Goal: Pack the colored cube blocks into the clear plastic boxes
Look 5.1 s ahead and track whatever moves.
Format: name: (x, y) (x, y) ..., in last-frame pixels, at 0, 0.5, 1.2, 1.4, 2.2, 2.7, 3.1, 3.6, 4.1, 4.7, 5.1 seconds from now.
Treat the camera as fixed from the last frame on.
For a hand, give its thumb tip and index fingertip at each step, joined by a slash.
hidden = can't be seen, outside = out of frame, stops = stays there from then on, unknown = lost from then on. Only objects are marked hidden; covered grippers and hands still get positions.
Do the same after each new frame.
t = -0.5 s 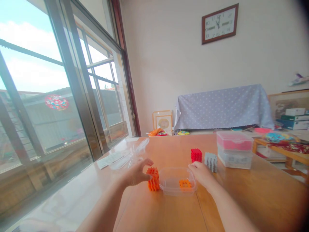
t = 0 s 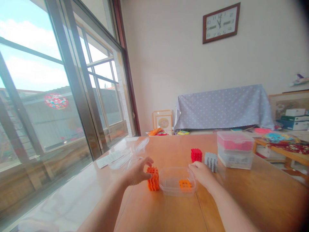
light orange waffle block: (153, 170) (178, 174) (184, 182) (186, 184) (186, 184) (186, 184) (186, 184) hidden hidden hidden hidden
orange waffle block: hidden (153, 171) (153, 171) (153, 171) (153, 171) (152, 170) (177, 174) (185, 179) stops
left hand: (148, 176)/(153, 165) (178, 184)/(179, 172) (177, 179)/(181, 176) (178, 180)/(181, 178) (153, 174)/(156, 164) (150, 176)/(154, 166) (177, 181)/(175, 171) (187, 187)/(184, 179) (180, 178)/(182, 179) (157, 170)/(159, 164) (150, 179)/(154, 169)

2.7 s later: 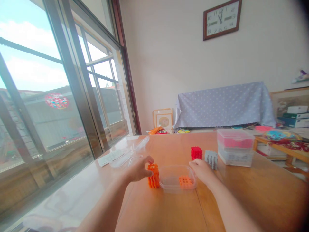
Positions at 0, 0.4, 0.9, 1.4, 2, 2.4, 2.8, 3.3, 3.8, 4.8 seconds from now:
orange waffle block: (153, 168) (177, 171) (185, 176) (186, 178) (186, 178) (186, 178) (186, 178) hidden hidden hidden
orange waffle block: hidden hidden (154, 170) (154, 170) (154, 170) (153, 170) (163, 167) (185, 176) (186, 179) (186, 179)
left hand: (150, 173)/(154, 164) (177, 179)/(175, 169) (187, 184)/(184, 176) (179, 176)/(182, 176) (157, 167)/(159, 162) (151, 177)/(155, 166) (163, 173)/(163, 164) (186, 184)/(184, 172) (180, 176)/(183, 172) (144, 156)/(146, 159)

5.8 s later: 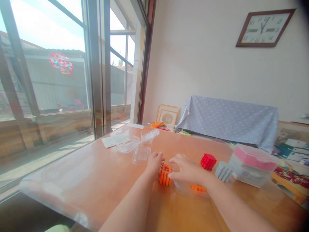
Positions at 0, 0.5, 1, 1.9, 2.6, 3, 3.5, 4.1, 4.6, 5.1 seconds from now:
light orange waffle block: (166, 169) (166, 167) (182, 166) (199, 181) (198, 182) (198, 182) (198, 182) hidden hidden hidden
orange waffle block: hidden hidden (166, 169) (166, 169) (166, 169) (166, 169) (180, 165) (197, 179) stops
right hand: (172, 176)/(169, 163) (169, 177)/(167, 165) (186, 174)/(183, 163) (208, 186)/(204, 185) (186, 171)/(183, 166) (169, 177)/(169, 168) (183, 171)/(181, 162) (204, 185)/(199, 175) (197, 180)/(199, 176) (197, 190)/(192, 164)

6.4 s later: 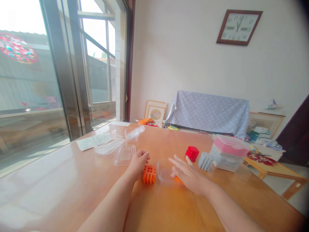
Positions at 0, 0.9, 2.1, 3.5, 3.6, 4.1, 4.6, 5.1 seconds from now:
light orange waffle block: (150, 169) (150, 169) (150, 169) (151, 169) (150, 168) (173, 164) (185, 174) (183, 172)
left hand: (149, 154)/(149, 157) (151, 152)/(149, 156) (151, 153)/(149, 156) (151, 178)/(156, 164) (149, 177)/(155, 163) (177, 173)/(177, 165) (184, 177)/(185, 169) (182, 177)/(182, 170)
right hand: (174, 169)/(169, 160) (188, 172)/(185, 159) (188, 167)/(184, 172) (186, 163)/(186, 158) (186, 163)/(185, 159) (192, 158)/(187, 163) (194, 156)/(190, 165) (190, 163)/(190, 169)

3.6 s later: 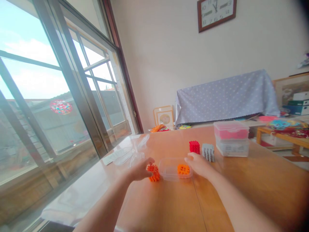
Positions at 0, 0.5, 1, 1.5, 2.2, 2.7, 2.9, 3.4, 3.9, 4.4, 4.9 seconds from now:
light orange waffle block: (153, 168) (169, 161) (183, 168) stops
light orange waffle block: hidden (154, 173) (154, 173) (154, 173) (154, 173) (152, 165) (159, 160) (169, 166) (170, 171) stops
orange waffle block: hidden hidden hidden hidden hidden (153, 173) (153, 173) (153, 173) (153, 173) (153, 173) (151, 166)
left hand: (150, 175)/(155, 163) (170, 168)/(171, 161) (179, 170)/(181, 163) (180, 171)/(181, 165) (154, 168)/(157, 160) (152, 172)/(156, 162) (160, 166)/(162, 159) (170, 173)/(171, 166) (167, 170)/(172, 170) (154, 168)/(157, 160) (151, 173)/(154, 163)
right hand: (186, 159)/(188, 154) (187, 152)/(187, 158) (189, 150)/(190, 159) (188, 157)/(189, 163) (188, 157)/(188, 162) (188, 156)/(188, 160) (188, 155)/(187, 158) (188, 153)/(187, 157) stops

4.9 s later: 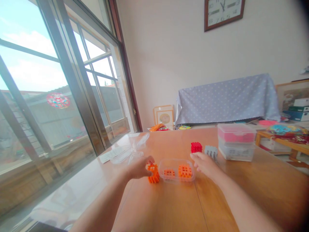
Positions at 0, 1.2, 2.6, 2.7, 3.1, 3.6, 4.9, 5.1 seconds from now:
orange waffle block: (153, 168) (171, 172) (170, 172) (170, 172) hidden hidden hidden hidden
orange waffle block: (154, 177) (154, 177) (165, 164) (167, 167) (169, 170) (168, 171) hidden hidden
orange waffle block: hidden hidden (154, 178) (154, 178) (154, 178) (154, 178) (167, 169) (168, 170)
left hand: (151, 174)/(154, 164) (171, 169)/(171, 173) (164, 168)/(167, 161) (167, 171)/(170, 164) (167, 170)/(171, 169) (157, 165)/(163, 162) (166, 173)/(170, 167) (167, 171)/(171, 170)

